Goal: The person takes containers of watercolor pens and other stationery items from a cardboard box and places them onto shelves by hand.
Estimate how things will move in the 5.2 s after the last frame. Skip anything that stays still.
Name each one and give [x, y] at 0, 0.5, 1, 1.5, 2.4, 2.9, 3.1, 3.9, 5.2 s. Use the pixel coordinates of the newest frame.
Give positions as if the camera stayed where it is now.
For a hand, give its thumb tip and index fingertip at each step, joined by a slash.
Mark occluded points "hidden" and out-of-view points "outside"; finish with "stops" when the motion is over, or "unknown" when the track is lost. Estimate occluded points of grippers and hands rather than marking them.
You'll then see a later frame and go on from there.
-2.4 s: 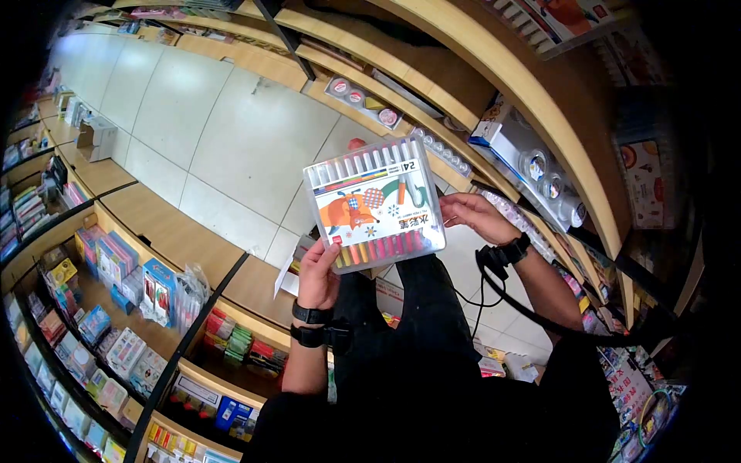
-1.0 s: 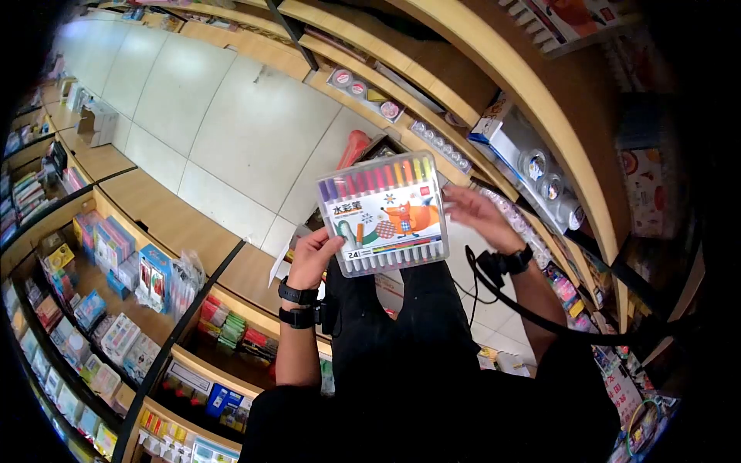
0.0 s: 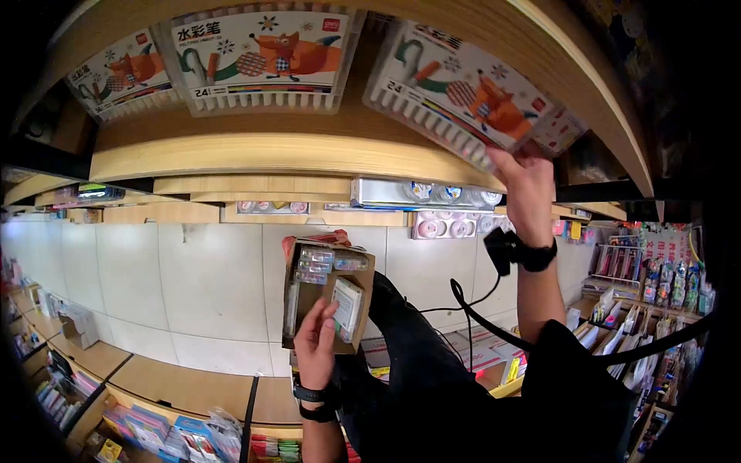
24-color watercolor pen case with fox label: [457, 93] [434, 53] [427, 40] [443, 26] [444, 13] [435, 17] [437, 14] [444, 17] [444, 17]
stack of pen cases with fruit-print labels: [558, 130] [558, 130] [558, 130] [558, 130] [558, 130] [558, 130] [558, 130] [522, 107] [528, 115]
left hand: [330, 318]/[323, 297] [336, 332]/[330, 313] [343, 339]/[339, 321] [345, 347]/[340, 331] [344, 353]/[336, 337] [346, 349]/[339, 334] [343, 349]/[335, 334] [338, 348]/[332, 333] [333, 342]/[326, 329]
right hand: [490, 146]/[491, 132] [451, 86]/[458, 75] [456, 59]/[466, 72] [452, 59]/[459, 56] [447, 32]/[463, 8] [430, 40]/[435, 12] [424, 52]/[423, 22] [484, 109]/[523, 67] [518, 151]/[544, 128]

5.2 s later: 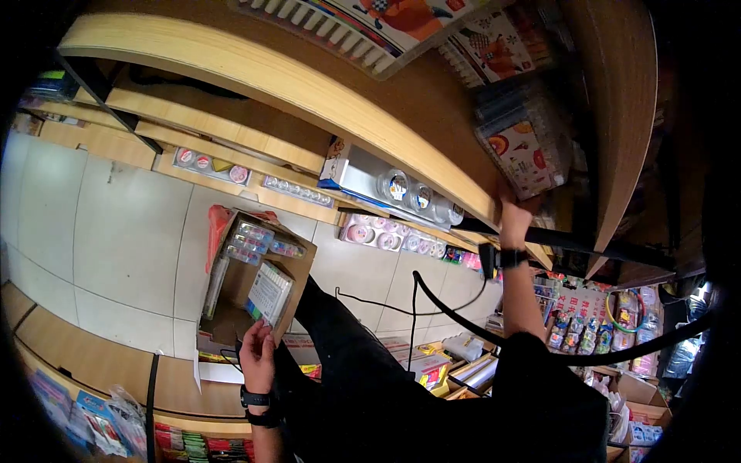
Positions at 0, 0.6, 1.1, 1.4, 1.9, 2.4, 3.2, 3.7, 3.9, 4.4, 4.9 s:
24-color watercolor pen case with fox label: [269, 293] [269, 293] [269, 293] [265, 293] [261, 289] [255, 323] [277, 325] [287, 282] [353, 252] [489, 112] [474, 75]
stack of pen cases with fruit-print labels: [521, 156] [539, 138] [534, 152] [532, 159] stops
left hand: [269, 334]/[261, 318] [255, 332]/[250, 321] [250, 331]/[240, 322] [269, 318]/[251, 306] [264, 312]/[252, 301] [231, 360]/[225, 343] [251, 334]/[249, 312] [216, 321]/[188, 280] [186, 332]/[168, 300] [279, 332]/[270, 312] [278, 340]/[268, 322]
right hand: [502, 183]/[530, 171] [485, 122]/[476, 105] [479, 131]/[473, 114] [451, 211]/[442, 189] [406, 299]/[401, 287] [394, 240]/[388, 229] [297, 300]/[272, 284] [335, 300]/[329, 278] [420, 285]/[421, 260] [508, 182]/[512, 167] [495, 123]/[499, 115]

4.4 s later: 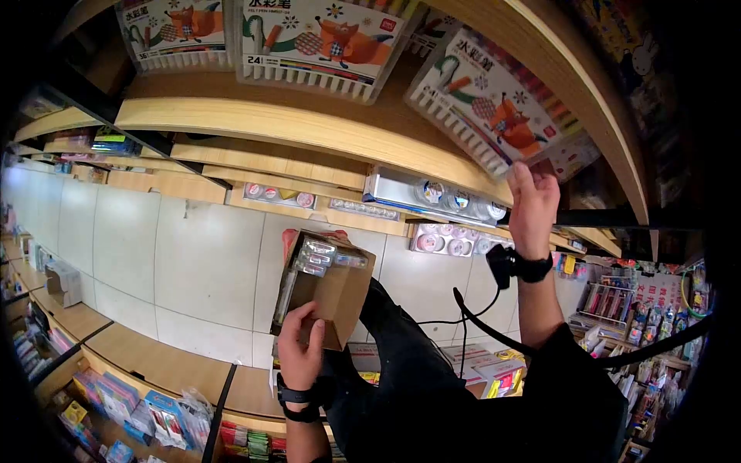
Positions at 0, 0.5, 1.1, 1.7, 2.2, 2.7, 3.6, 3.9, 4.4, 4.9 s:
24-color watercolor pen case with fox label: [492, 102] [470, 70] [467, 56] [474, 46] [470, 48] [469, 54] stops
24-color watercolor pen case with fox label: [285, 296] [285, 296] [285, 296] [285, 296] [285, 296] [285, 296] [299, 292] [298, 306] [294, 316] [335, 292]
left hand: [321, 320]/[314, 305] [324, 330]/[317, 316] [334, 334]/[327, 321] [337, 335]/[330, 323] [331, 332]/[325, 321] [307, 323]/[287, 309] [293, 314]/[286, 308] [296, 330]/[282, 318] [282, 355]/[281, 341] [330, 336]/[327, 321]
right hand: [516, 166]/[520, 150] [491, 112]/[496, 102] [506, 80]/[515, 82] [533, 57]/[533, 45] [530, 74]/[530, 52] [485, 168]/[493, 154] [536, 188]/[537, 188] [532, 217]/[532, 213] [365, 284]/[359, 284] [393, 296]/[383, 286]

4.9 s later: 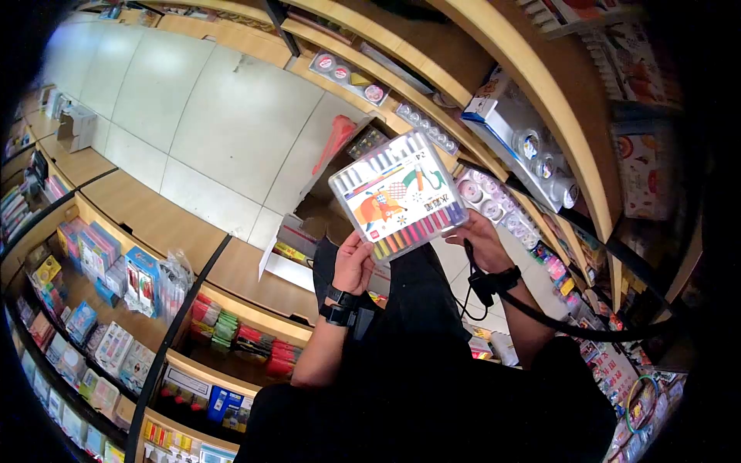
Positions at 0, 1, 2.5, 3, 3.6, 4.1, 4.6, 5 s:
24-color watercolor pen case with fox label: [398, 196] [427, 155] [606, 76] [606, 66] [612, 77] stops
narrow 12-color watercolor pen case: [374, 152] [374, 152] [374, 152] [374, 152] [374, 152] [368, 152] [367, 150] [348, 156]
left hand: [371, 241]/[373, 223] [456, 216]/[454, 198] [379, 226]/[386, 216] [375, 228]/[381, 220] [359, 203]/[344, 185] [378, 163]/[344, 155] [376, 153]/[338, 161] [367, 162]/[330, 170]
right hand: [456, 227]/[449, 212] [475, 226]/[472, 204] [654, 144]/[662, 144] [659, 129]/[667, 129] [544, 194]/[537, 213] [391, 179]/[390, 161] [392, 174]/[393, 149] [391, 169]/[391, 146]

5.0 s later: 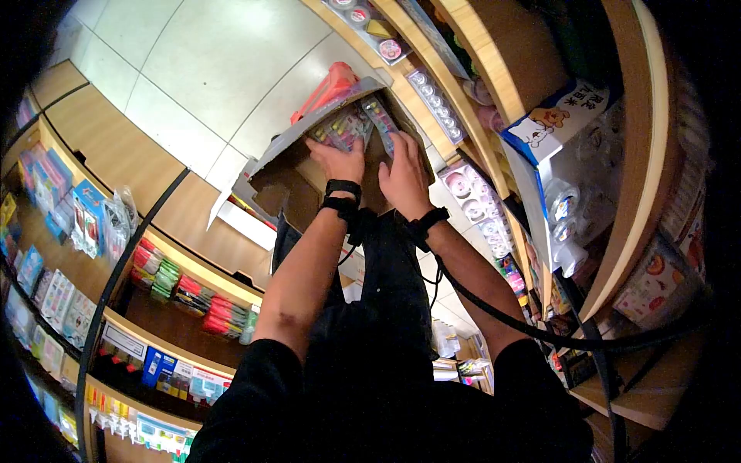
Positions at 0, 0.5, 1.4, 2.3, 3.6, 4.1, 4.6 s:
narrow 12-color watercolor pen case: [342, 131] [332, 148] [465, 355] outside [307, 457] [280, 432] [288, 438]
narrow 12-color watercolor pen case: [336, 122] [324, 139] [447, 337] outside [322, 460] [285, 433] [299, 439]
stack of pen cases with fruit-print labels: [653, 284] [653, 284] [653, 284] [653, 284] [645, 288] [660, 288] [643, 273]
left hand: [357, 137]/[307, 135] [329, 155]/[293, 158] [368, 404]/[345, 349] outside outside/[269, 459] outside/[244, 423] outside/[248, 435]
right hand: [385, 160]/[395, 131] [386, 161]/[393, 137] [464, 431]/[490, 375] [625, 310]/[622, 308] [650, 294]/[650, 282] [677, 273]/[680, 265] [646, 283]/[648, 273]

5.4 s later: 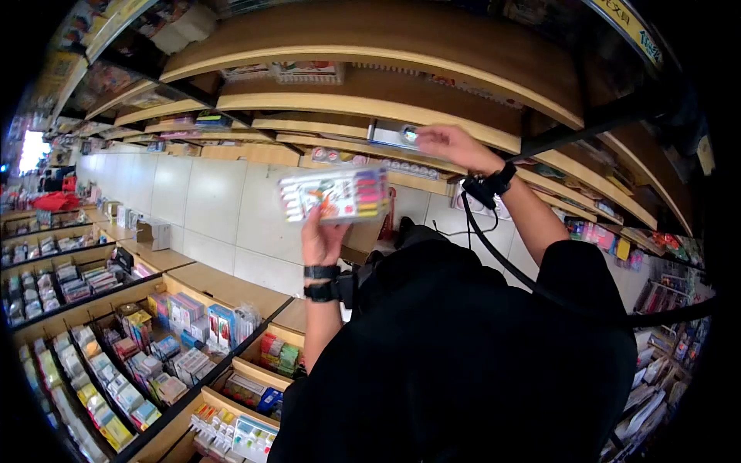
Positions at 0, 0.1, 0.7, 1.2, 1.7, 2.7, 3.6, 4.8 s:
narrow 12-color watercolor pen case: [335, 197] [345, 184] [371, 179] [403, 235] [382, 252] [369, 203] [361, 73] [361, 67]
narrow 12-color watercolor pen case: [332, 183] [343, 170] [365, 165] [388, 233] [374, 250] [334, 219] [312, 238] [360, 199]
left hand: [315, 206]/[321, 190] [329, 193]/[329, 177] [340, 197]/[343, 175] [358, 250]/[396, 214] [348, 268]/[404, 224] [334, 227]/[345, 203] [307, 245]/[313, 235] [354, 209]/[356, 197]
right hand: [427, 139]/[424, 126] [409, 165]/[400, 146] [411, 174]/[407, 148] [417, 199]/[388, 173] [414, 162]/[399, 154] [385, 190]/[375, 185] [371, 63]/[380, 52] [376, 198]/[375, 197]

